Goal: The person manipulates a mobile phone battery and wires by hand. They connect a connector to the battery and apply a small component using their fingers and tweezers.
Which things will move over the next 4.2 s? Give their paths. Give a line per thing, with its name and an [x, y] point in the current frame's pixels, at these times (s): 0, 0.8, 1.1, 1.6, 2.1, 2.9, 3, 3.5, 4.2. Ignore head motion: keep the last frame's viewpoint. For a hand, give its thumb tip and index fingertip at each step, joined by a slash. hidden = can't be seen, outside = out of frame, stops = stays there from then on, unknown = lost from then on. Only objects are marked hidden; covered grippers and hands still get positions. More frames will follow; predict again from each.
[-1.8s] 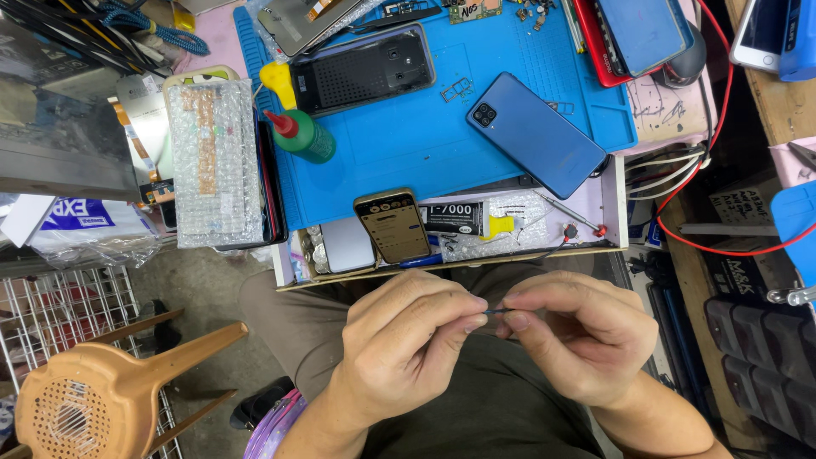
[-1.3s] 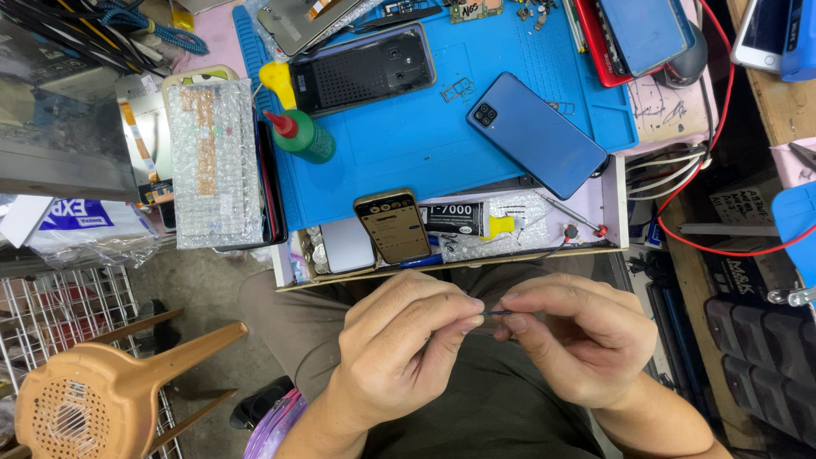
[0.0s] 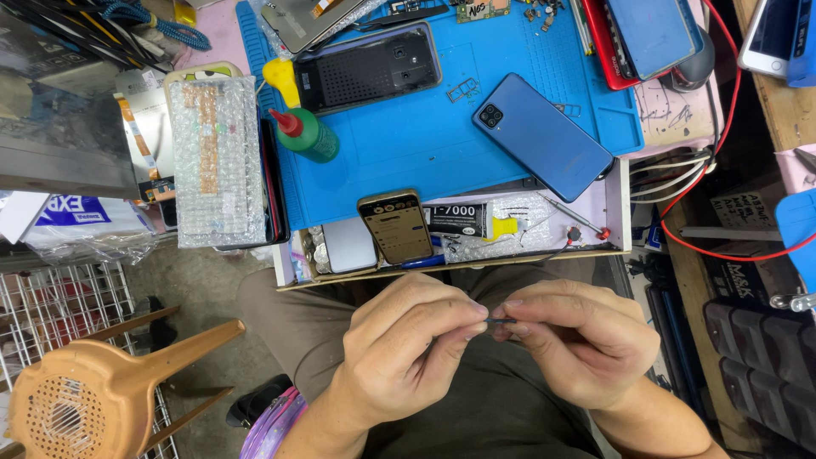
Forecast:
small thin dark strip component: [497, 321] [402, 283] [384, 280] [382, 277] [433, 286] [504, 279] [486, 228] [450, 128] [451, 127]
left hand: [487, 321]/[475, 309] [390, 284]/[379, 278] [376, 278]/[361, 276] [375, 276]/[363, 271] [422, 285]/[410, 280] [478, 277]/[475, 274] [493, 227]/[490, 222] [431, 136]/[420, 136] [430, 135]/[422, 134]
right hand: [513, 316]/[517, 303] [454, 176]/[453, 167] [436, 161]/[431, 157] [446, 173]/[442, 176] [467, 214]/[461, 212] [517, 285]/[522, 271] [581, 277]/[593, 269] outside outside

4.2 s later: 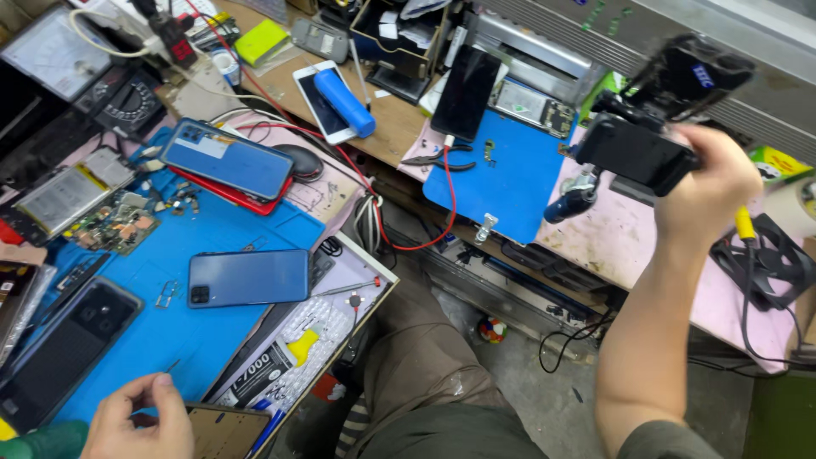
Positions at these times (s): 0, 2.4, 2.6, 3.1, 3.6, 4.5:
small thin dark strip component: [172, 366] [214, 375] stops
black syringe tube with white label: hidden hidden [327, 434] outside outside [312, 447]
left hand: [165, 383]/[161, 388] outside outside/[300, 439] outside outside outside
right hand: [673, 145]/[675, 153] [409, 242]/[405, 223] [359, 413]/[344, 394] [349, 451]/[357, 450] [354, 414]/[355, 420] [353, 414]/[331, 384]

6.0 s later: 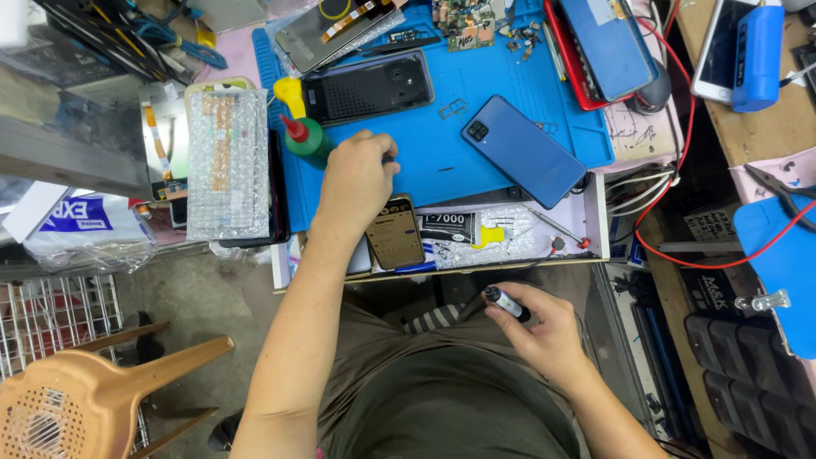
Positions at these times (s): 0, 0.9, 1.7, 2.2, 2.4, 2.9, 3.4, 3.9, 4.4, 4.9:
black syringe tube with white label: [506, 303] [490, 308] [463, 311] [474, 305] [474, 308] [470, 309] stops
smartphone with lit amber screen: [394, 235] [394, 235] [394, 235] [394, 232] [393, 233] [347, 240] [342, 241] stops
left hand: [396, 169]/[393, 157] [428, 309]/[427, 288] [455, 326]/[452, 296] [363, 238]/[372, 227] [364, 234]/[372, 223] [319, 242]/[327, 229] [340, 268]/[326, 233] [348, 273]/[323, 235] [365, 267]/[307, 231] [363, 268]/[309, 234]
right hand: [492, 310]/[495, 287] [479, 321]/[479, 292] [464, 324]/[464, 296] [473, 318]/[474, 290] [473, 321]/[474, 293] [470, 322]/[469, 294] [465, 325]/[464, 297] stops

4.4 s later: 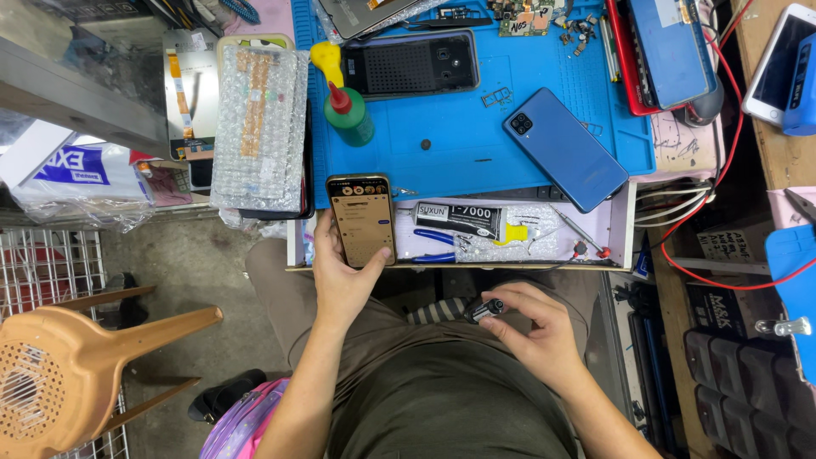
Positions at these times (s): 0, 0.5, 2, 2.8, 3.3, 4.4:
black syringe tube with white label: [486, 310] [485, 309] [486, 310] [486, 311] [477, 307] [453, 273]
left hand: [385, 251]/[331, 206] [383, 252]/[333, 209] [365, 250]/[336, 212] [388, 245]/[334, 209] [405, 284]/[394, 260] [457, 282]/[454, 245]
right hand: [484, 322]/[485, 294] [483, 322]/[484, 294] [483, 323]/[484, 294] [485, 325]/[486, 297] [476, 321]/[478, 290] [500, 68]/[484, 49]

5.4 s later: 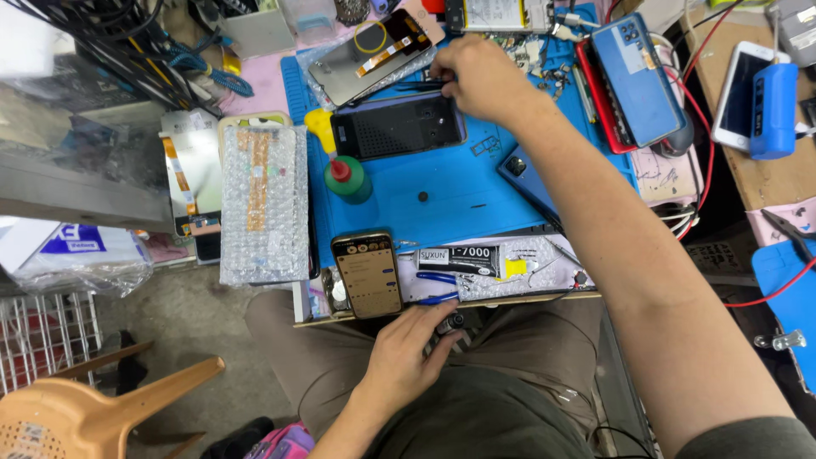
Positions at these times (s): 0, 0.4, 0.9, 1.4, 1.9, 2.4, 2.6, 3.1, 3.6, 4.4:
black syringe tube with white label: [450, 324] [454, 334] [461, 319] [478, 331] [472, 350] [469, 362] [471, 370] [473, 374] [476, 360] [472, 329]
black tweezers: [423, 84] [451, 88] [531, 319] [562, 348] [549, 388] [534, 406] [535, 416] [534, 422] [524, 400] [529, 352]
left hand: [456, 336]/[452, 300] [453, 344]/[457, 312] [451, 328]/[469, 301] [473, 343]/[482, 315] [457, 358]/[436, 313] [454, 370]/[441, 329] [454, 374]/[443, 335] [457, 377]/[445, 344] [469, 375]/[465, 340] [469, 339]/[483, 310]
right hand: [445, 93]/[442, 79] [476, 89]/[472, 80] [548, 324]/[541, 303] [515, 368]/[520, 313] [497, 367]/[500, 339] [487, 380]/[491, 354] [486, 389]/[491, 364] [486, 397]/[490, 370] [489, 374]/[493, 351] [540, 361]/[543, 337]

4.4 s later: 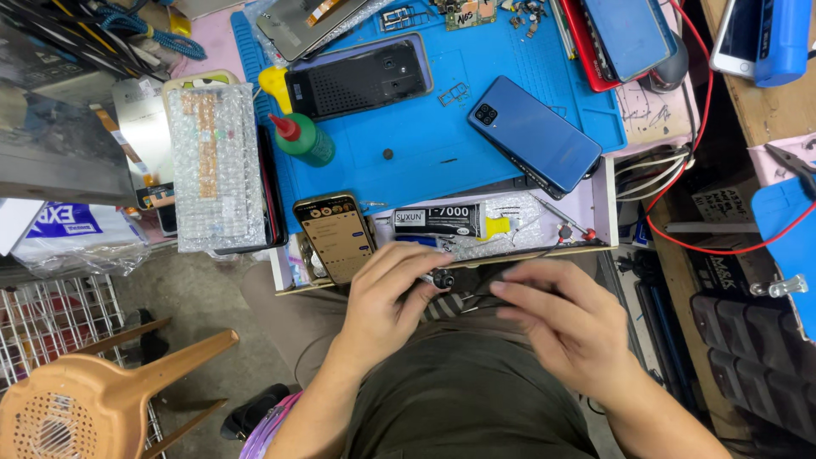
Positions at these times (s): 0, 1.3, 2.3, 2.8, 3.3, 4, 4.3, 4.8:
small thin dark strip component: [447, 161] [447, 161] [473, 175] [463, 256] [499, 299] [509, 309] [510, 311] [510, 317]
black syringe tube with white label: [436, 278] [424, 268] [431, 192] [401, 266] [420, 313] [443, 363] [449, 372] [448, 379]
black tweezers: [491, 297] [502, 311] [555, 267] [541, 285] [547, 311] [539, 317] [531, 309] [526, 309]
left hand: [436, 288]/[446, 257] [417, 262]/[422, 244] [465, 184]/[465, 179] [455, 257]/[467, 247] [484, 301]/[487, 288] [508, 317]/[492, 302] [514, 321]/[495, 309] [512, 326]/[496, 315]
right hand: [505, 306]/[504, 280] [520, 316]/[513, 288] [539, 277]/[543, 259] [528, 295]/[533, 278] [526, 316]/[540, 302] [520, 313]/[540, 303] [517, 306]/[542, 304] [513, 307]/[538, 305]

